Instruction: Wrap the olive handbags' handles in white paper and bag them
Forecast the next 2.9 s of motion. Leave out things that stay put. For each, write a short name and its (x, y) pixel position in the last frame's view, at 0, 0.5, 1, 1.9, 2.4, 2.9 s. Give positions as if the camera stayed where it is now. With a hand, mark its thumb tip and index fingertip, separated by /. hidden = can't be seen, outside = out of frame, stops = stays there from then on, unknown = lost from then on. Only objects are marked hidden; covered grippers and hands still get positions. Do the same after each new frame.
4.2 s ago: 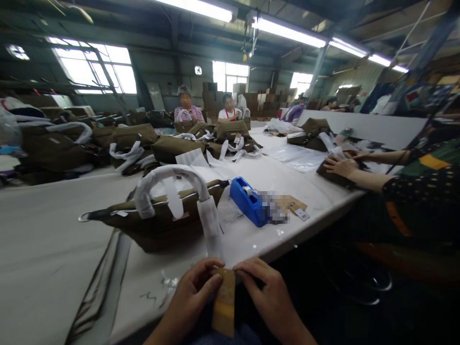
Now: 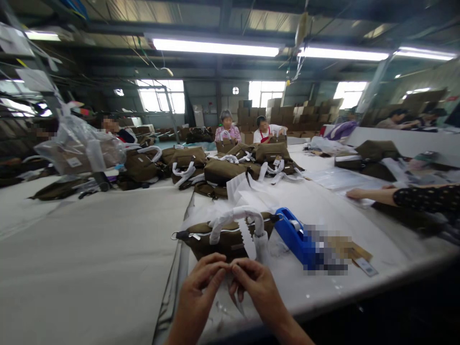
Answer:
brown cardboard hang tag: (236, 299) (243, 299) (238, 286) (230, 265) stops
olive handbag with white-wrapped handles: (224, 240) (224, 240) (227, 249) (223, 244) (228, 246) (229, 243)
left hand: (222, 272)/(226, 271) (202, 240)/(203, 230) (219, 240)/(227, 239) (212, 249)/(210, 242) (223, 256)/(225, 248) (223, 257)/(226, 248)
right hand: (233, 268)/(226, 270) (235, 254)/(233, 260) (222, 240)/(218, 244) (234, 248)/(231, 247) (233, 251)/(231, 246) (228, 253)/(226, 252)

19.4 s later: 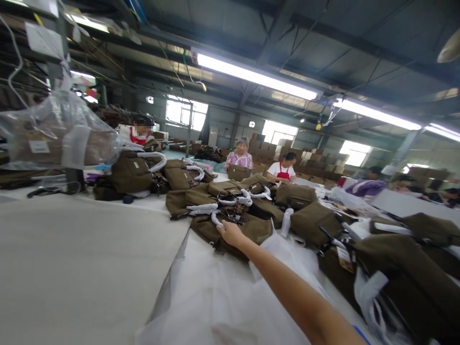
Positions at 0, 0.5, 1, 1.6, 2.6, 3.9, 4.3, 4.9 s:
olive handbag with white-wrapped handles: (246, 234) (259, 225) (347, 224) hidden hidden hidden hidden hidden
right hand: (216, 230)/(218, 225) (233, 200)/(235, 201) (410, 86)/(376, 107) unknown

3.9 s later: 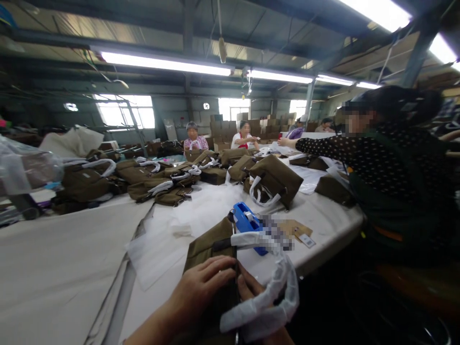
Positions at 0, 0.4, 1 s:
olive handbag with white-wrapped handles: (212, 283) (210, 285) (211, 310)
left hand: (223, 283)/(235, 277) (232, 285)/(237, 282) (201, 291)/(200, 287)

